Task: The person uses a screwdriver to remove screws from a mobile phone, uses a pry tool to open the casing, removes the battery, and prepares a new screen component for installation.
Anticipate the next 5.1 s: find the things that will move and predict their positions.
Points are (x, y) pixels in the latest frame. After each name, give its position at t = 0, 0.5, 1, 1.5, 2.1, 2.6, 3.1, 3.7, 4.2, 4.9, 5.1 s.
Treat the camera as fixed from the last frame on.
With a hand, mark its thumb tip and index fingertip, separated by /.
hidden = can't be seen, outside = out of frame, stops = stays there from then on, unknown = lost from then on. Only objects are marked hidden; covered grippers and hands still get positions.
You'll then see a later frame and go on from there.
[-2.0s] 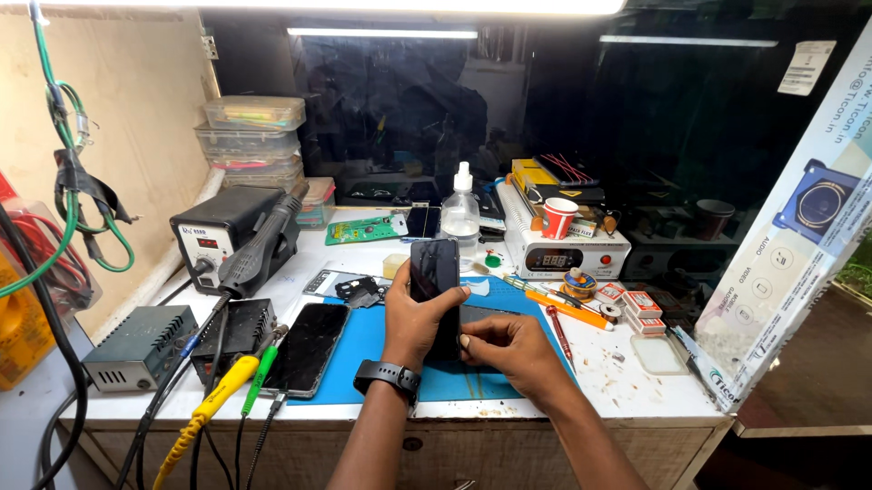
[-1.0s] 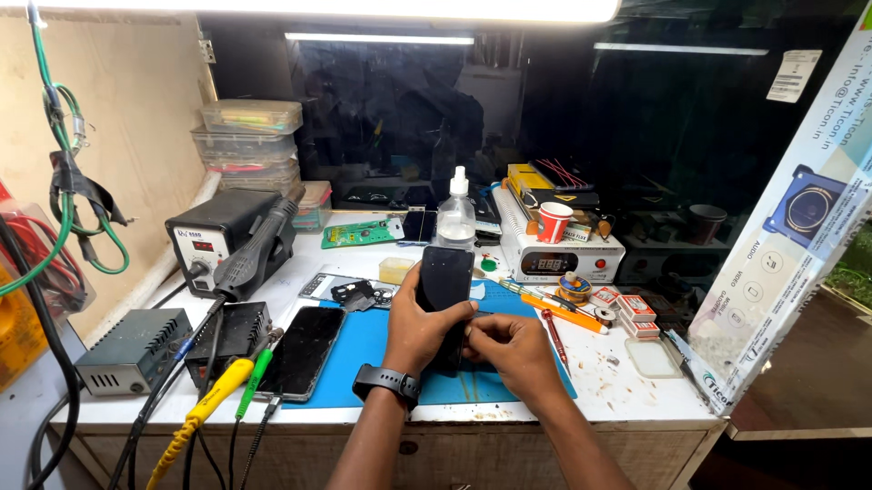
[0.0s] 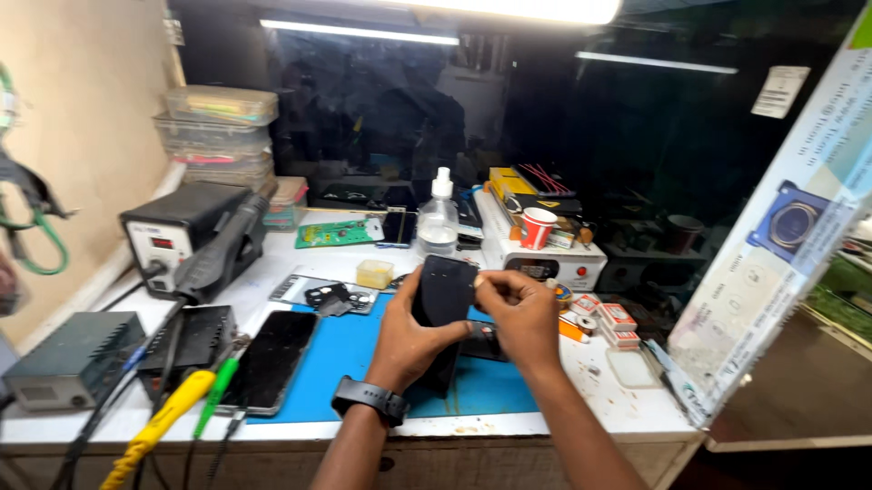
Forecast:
black smartphone with exposed battery: (441, 310) (441, 310) (447, 313) (454, 310) (422, 288) (397, 305) (396, 303) (390, 304) (395, 301) (430, 309) (443, 315)
left hand: (467, 326)/(437, 264) (465, 324)/(441, 264) (470, 335)/(437, 263) (477, 339)/(446, 263) (400, 270)/(408, 269) (389, 279)/(356, 281) (405, 283)/(352, 274) (409, 293)/(346, 266) (417, 301)/(355, 254) (438, 292)/(410, 240) (455, 306)/(425, 241)
right hand: (480, 280)/(475, 274) (479, 260)/(467, 267) (487, 263)/(479, 284) (465, 293)/(463, 290) (444, 313)/(453, 290) (430, 333)/(425, 308) (438, 324)/(435, 293) (441, 333)/(432, 320) (440, 341)/(433, 338) (457, 318)/(462, 300) (469, 311)/(469, 295)

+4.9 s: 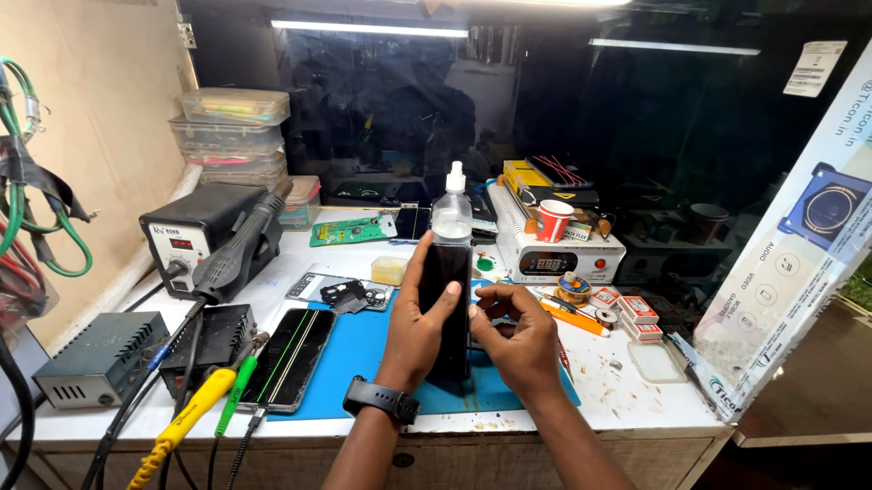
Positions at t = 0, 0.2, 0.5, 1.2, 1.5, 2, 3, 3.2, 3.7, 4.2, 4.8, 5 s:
black smartphone with exposed battery: (447, 302) (460, 309) (467, 308) (481, 309) (477, 304) (475, 300) (425, 311) (412, 309) (388, 300) (420, 285) (451, 296) (451, 297)
black phone inner frame housing: hidden hidden hidden hidden hidden hidden (427, 303) (474, 283) (459, 320) stops
left hand: (457, 285)/(430, 231) (473, 300)/(445, 233) (492, 321)/(456, 234) (497, 330)/(472, 240) (495, 329)/(472, 238) (492, 326)/(451, 232) (409, 268)/(459, 274) (390, 269)/(423, 278) (346, 278)/(384, 259) (379, 249)/(425, 246) (419, 239)/(477, 260) (421, 240)/(477, 262)
right hand: (473, 313)/(479, 295) (486, 307)/(486, 290) (494, 300)/(499, 277) (521, 273)/(513, 263) (517, 265)/(508, 266) (490, 246)/(502, 268) (476, 246)/(476, 260) (497, 226)/(497, 240) (438, 273)/(438, 271) (502, 259)/(502, 257) (493, 259)/(494, 254) (484, 270)/(484, 263)

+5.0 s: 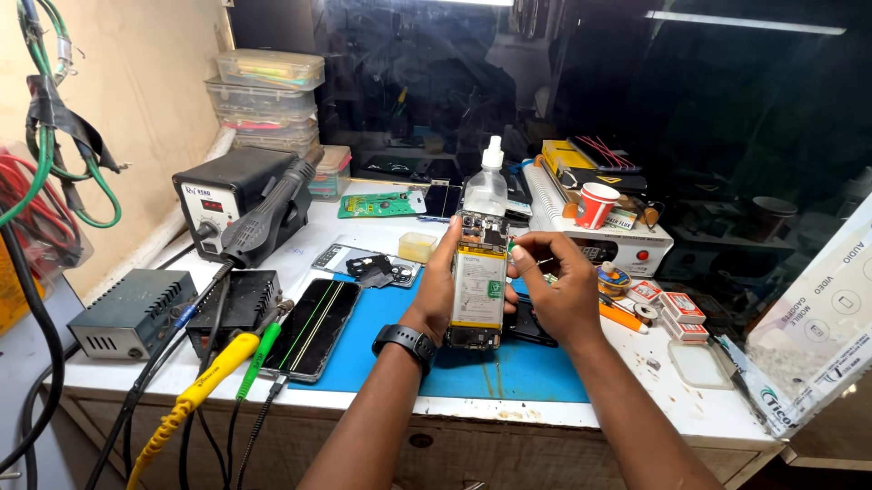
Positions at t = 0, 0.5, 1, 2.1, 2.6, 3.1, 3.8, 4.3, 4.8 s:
black smartphone with exposed battery: (480, 280) (481, 282) (482, 282) (430, 261) stops
left hand: (451, 217)/(510, 244) (464, 220)/(510, 256) (466, 222)/(510, 258) (416, 222)/(424, 218) (426, 218)/(437, 221) (370, 217)/(436, 211) (355, 222)/(427, 212) stops
right hand: (517, 253)/(518, 246) (503, 262)/(505, 253) (502, 262)/(508, 257) (492, 286)/(489, 275) (482, 298)/(481, 287) (476, 304)/(474, 290) (475, 299)/(479, 287) (485, 290)/(482, 289) (493, 284)/(484, 285)

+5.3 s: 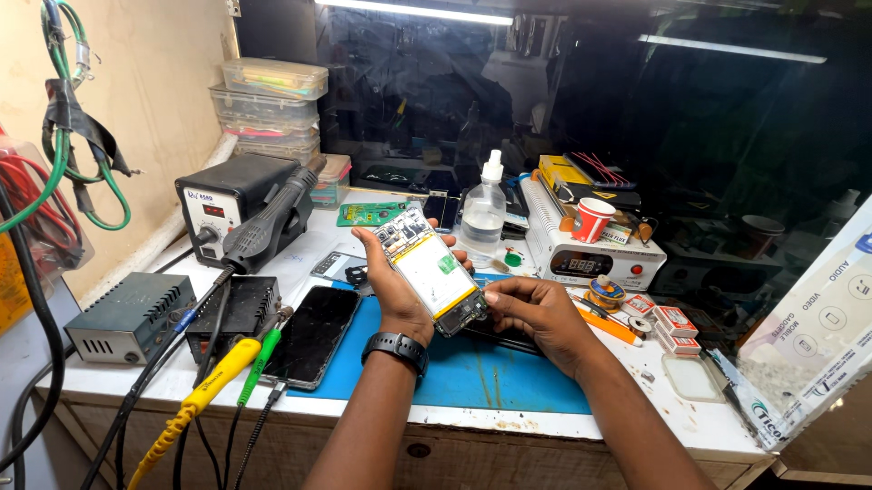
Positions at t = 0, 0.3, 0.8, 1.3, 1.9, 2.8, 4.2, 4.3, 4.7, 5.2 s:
black smartphone with exposed battery: (431, 272) (430, 273) (432, 270) (432, 271) (431, 272) (432, 271) (435, 275) (447, 272) (473, 301) (472, 305)
left hand: (353, 234)/(433, 220) (355, 233)/(433, 220) (358, 233)/(433, 221) (361, 235)/(432, 222) (360, 236)/(426, 223) (360, 237)/(425, 224) (371, 230)/(441, 225) (387, 223)/(441, 229) (472, 241)/(480, 250) (474, 244)/(478, 254)
right hand: (491, 297)/(480, 292) (485, 303)/(479, 296) (484, 303)/(479, 297) (485, 300)/(480, 294) (484, 297)/(477, 293) (483, 297)/(478, 294) (486, 303)/(479, 302) (492, 297)/(483, 291) (509, 278)/(496, 277) (504, 293)/(496, 301)

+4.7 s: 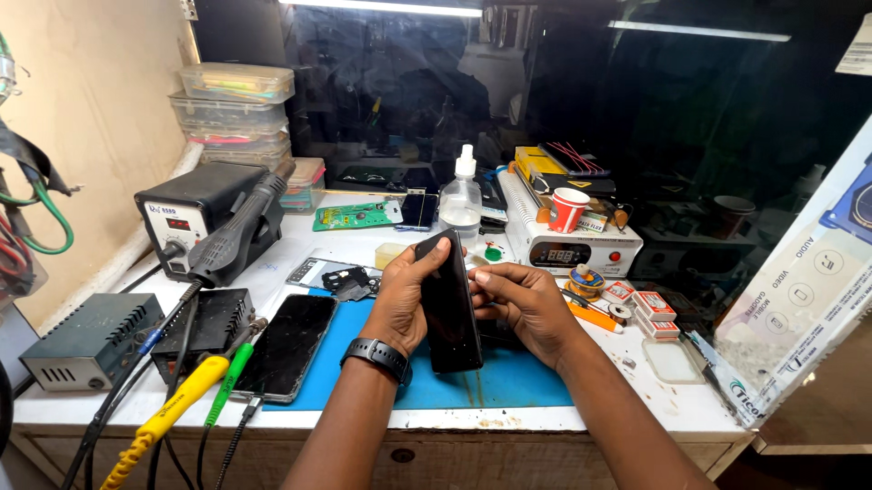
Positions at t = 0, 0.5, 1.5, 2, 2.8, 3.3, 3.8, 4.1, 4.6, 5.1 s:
right hand: (483, 275)/(471, 275) (480, 291)/(472, 299) stops

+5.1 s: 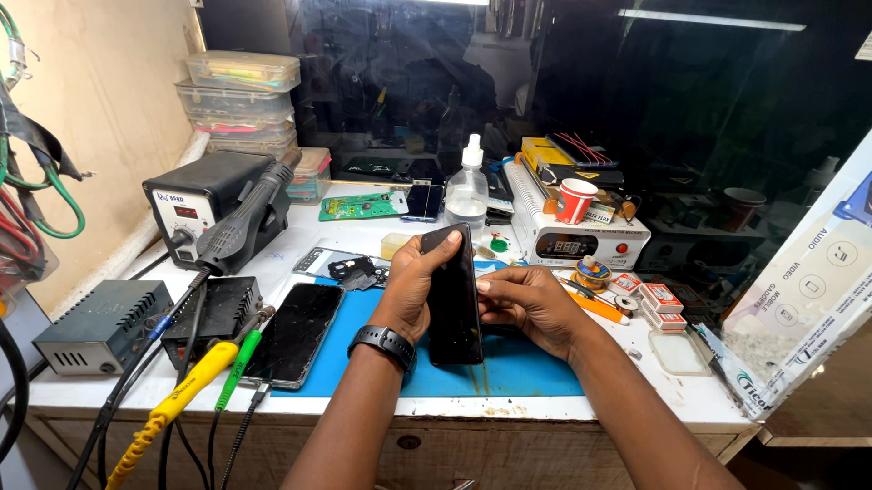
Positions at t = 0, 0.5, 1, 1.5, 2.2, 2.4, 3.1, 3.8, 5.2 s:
black smartphone with exposed battery: (452, 295) (452, 295) (453, 293) (451, 287) (449, 286) (448, 281) (448, 281) (457, 272) (420, 250)
left hand: (455, 235)/(451, 242) (454, 234)/(451, 241) (451, 233)/(448, 238) (424, 219)/(435, 228) (399, 207)/(448, 226) (391, 209)/(445, 214) (383, 212)/(462, 231) (471, 237)/(465, 249) (403, 228)/(435, 227)
right hand: (485, 284)/(476, 291) (485, 284)/(477, 290) (485, 279)/(473, 284) (476, 287)/(471, 277) (477, 286)/(470, 277) (477, 284)/(471, 275) (478, 283)/(472, 271) (492, 267)/(481, 258) (471, 292)/(470, 287)

